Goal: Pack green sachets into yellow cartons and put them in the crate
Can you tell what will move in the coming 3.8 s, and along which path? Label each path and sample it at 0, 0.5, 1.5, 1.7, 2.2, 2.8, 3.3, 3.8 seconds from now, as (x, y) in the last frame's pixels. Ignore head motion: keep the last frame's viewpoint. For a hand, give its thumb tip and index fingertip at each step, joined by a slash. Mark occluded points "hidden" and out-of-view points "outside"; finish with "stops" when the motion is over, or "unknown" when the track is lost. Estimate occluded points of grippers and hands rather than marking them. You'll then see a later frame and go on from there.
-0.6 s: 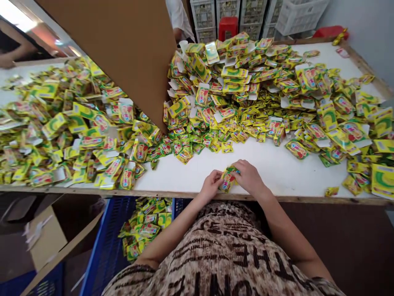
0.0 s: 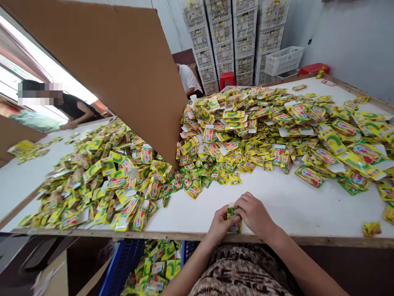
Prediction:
yellow carton: (233, 220) (233, 221) (234, 221) (232, 221) (234, 219) (234, 223) (214, 229) hidden
bunch of green sachets: hidden hidden hidden hidden hidden hidden (215, 171) (251, 201)
left hand: (240, 218)/(238, 214) (239, 218)/(237, 214) (227, 213)/(234, 211) (229, 217)/(229, 210) (231, 209)/(233, 204) (232, 221)/(235, 213) (212, 225)/(215, 215) unknown
right hand: (237, 207)/(236, 211) (237, 214)/(237, 216) (237, 214)/(232, 212) (234, 214)/(229, 211) (233, 208)/(232, 207) (238, 218)/(234, 217) (213, 176)/(214, 170) (250, 199)/(251, 190)

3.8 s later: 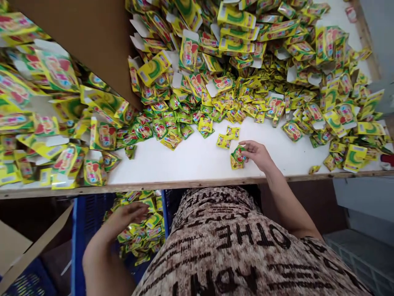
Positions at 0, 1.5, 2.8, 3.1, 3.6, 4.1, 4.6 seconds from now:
yellow carton: (292, 131) (292, 131) (240, 158) (235, 160) (232, 166) stops
bunch of green sachets: (239, 153) (268, 147) (254, 153) (245, 156) hidden hidden hidden
right hand: (240, 151)/(240, 143) (267, 151)/(267, 147) (252, 155)/(252, 157) (249, 154)/(246, 152) (243, 159)/(240, 155) (244, 170)/(240, 166) (244, 172)/(242, 164)

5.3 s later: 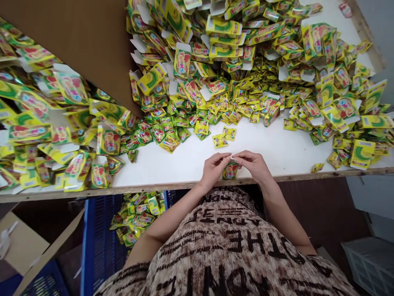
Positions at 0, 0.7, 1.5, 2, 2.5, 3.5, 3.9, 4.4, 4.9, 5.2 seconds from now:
yellow carton: (214, 89) (214, 89) (214, 89) (214, 89) (214, 89) (226, 169) stops
bunch of green and yellow sachets: hidden hidden (216, 154) (219, 153) (230, 156) (232, 156) (230, 161) (227, 160) hidden hidden
left hand: (230, 159)/(231, 156) (232, 169)/(232, 162) (145, 216)/(137, 219) (214, 156)/(212, 154) (224, 131)/(220, 128) (223, 166)/(227, 164) (223, 169)/(228, 166) (230, 172)/(230, 165) (224, 163)/(230, 163) (225, 169)/(228, 161)
right hand: (235, 160)/(233, 158) (235, 165)/(235, 163) (220, 151)/(216, 148) (218, 152)/(222, 151) (227, 157)/(230, 158) (229, 158)/(229, 158) (232, 160)/(229, 164) (230, 158)/(230, 162) (234, 165)/(233, 162) (236, 167)/(233, 165)

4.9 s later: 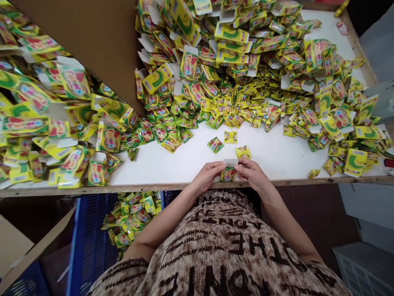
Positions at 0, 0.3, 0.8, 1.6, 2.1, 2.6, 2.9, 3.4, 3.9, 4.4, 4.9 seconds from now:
yellow carton: (229, 172) (230, 173) (230, 171) (229, 173) (215, 170) hidden hidden hidden hidden hidden hidden
yellow carton: (158, 78) (158, 78) (158, 78) (158, 78) (158, 78) (158, 78) (158, 78) (158, 78) (157, 74) (211, 149) (221, 166)
bunch of yellow sachets: (243, 152) (243, 152) (243, 152) (243, 152) (241, 154) (232, 153) (220, 145) (217, 147) (220, 146) (232, 129) (225, 155)
left hand: (227, 165)/(232, 166) (228, 171)/(230, 164) (228, 163)/(227, 158) (231, 171)/(233, 163) (216, 169)/(216, 158) (148, 215)/(145, 213) (197, 161)/(199, 160) (213, 150)/(212, 147) (174, 86)/(162, 71) (213, 145)/(212, 144) (222, 163)/(220, 163)
right hand: (236, 168)/(235, 165) (238, 170)/(235, 167) (234, 161)/(230, 158) (234, 168)/(233, 164) (239, 160)/(239, 150) (231, 149)/(229, 147) (213, 148)/(218, 143) (216, 149)/(221, 144) (218, 146)/(218, 143) (228, 132)/(229, 126) (224, 156)/(221, 158)

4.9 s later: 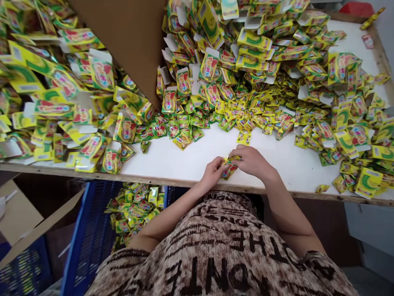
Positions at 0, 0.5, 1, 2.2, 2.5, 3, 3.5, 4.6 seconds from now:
yellow carton: (228, 169) (222, 173) (225, 176) (225, 174) (226, 173) (152, 207) hidden hidden
bunch of green and yellow sachets: hidden hidden hidden hidden hidden (230, 153) (240, 160) (235, 169)
small green sachet: hidden hidden hidden hidden hidden hidden (248, 159) (262, 165)
left hand: (230, 166)/(227, 166) (228, 172)/(225, 169) (227, 172)/(229, 166) (228, 173)/(231, 165) (229, 174)/(233, 165) (157, 205)/(160, 200) unknown
right hand: (233, 160)/(230, 161) (224, 170)/(223, 170) (229, 170)/(229, 168) (233, 170)/(229, 167) (236, 145)/(234, 145) (226, 161)/(228, 149) (245, 161)/(248, 156) (233, 164)/(239, 164)

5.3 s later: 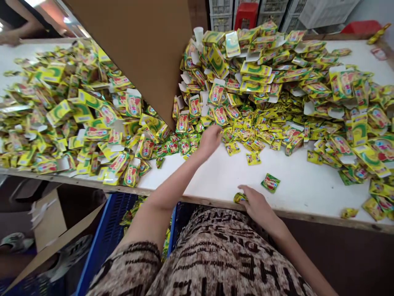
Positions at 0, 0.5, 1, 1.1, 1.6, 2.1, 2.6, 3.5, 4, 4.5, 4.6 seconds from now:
yellow carton: (220, 116) (216, 116) (230, 159) (234, 172) (234, 190) (232, 191) (232, 192) (231, 194) (181, 216) hidden hidden
yellow carton: (217, 91) (217, 91) (217, 91) (217, 91) (217, 91) (217, 91) (217, 91) (217, 91) (217, 91) (231, 147) (232, 146)
bunch of green and yellow sachets: (240, 198) (239, 191) (262, 163) (249, 160) (237, 181) hidden hidden hidden hidden hidden hidden
small yellow sachet: hidden hidden (247, 175) (247, 175) (247, 175) (247, 175) (247, 175) (247, 175) (248, 176) (230, 169) (230, 170)
left hand: (223, 136)/(223, 134) (225, 117)/(214, 115) (230, 157)/(227, 155) (233, 173)/(230, 171) (237, 192)/(235, 186) (238, 195)/(239, 190) (233, 188)/(234, 180) (232, 192)/(234, 186) (189, 211)/(194, 202) (166, 203)/(168, 202) (183, 190)/(185, 188)
right hand: (244, 201)/(239, 196) (238, 194)/(239, 193) (253, 170)/(257, 164) (247, 167)/(250, 161) (238, 184)/(236, 185) (232, 193)/(231, 193) (237, 188)/(232, 183) (238, 190)/(236, 187) (248, 181)/(246, 173) (233, 170)/(231, 162) (235, 169)/(232, 163)

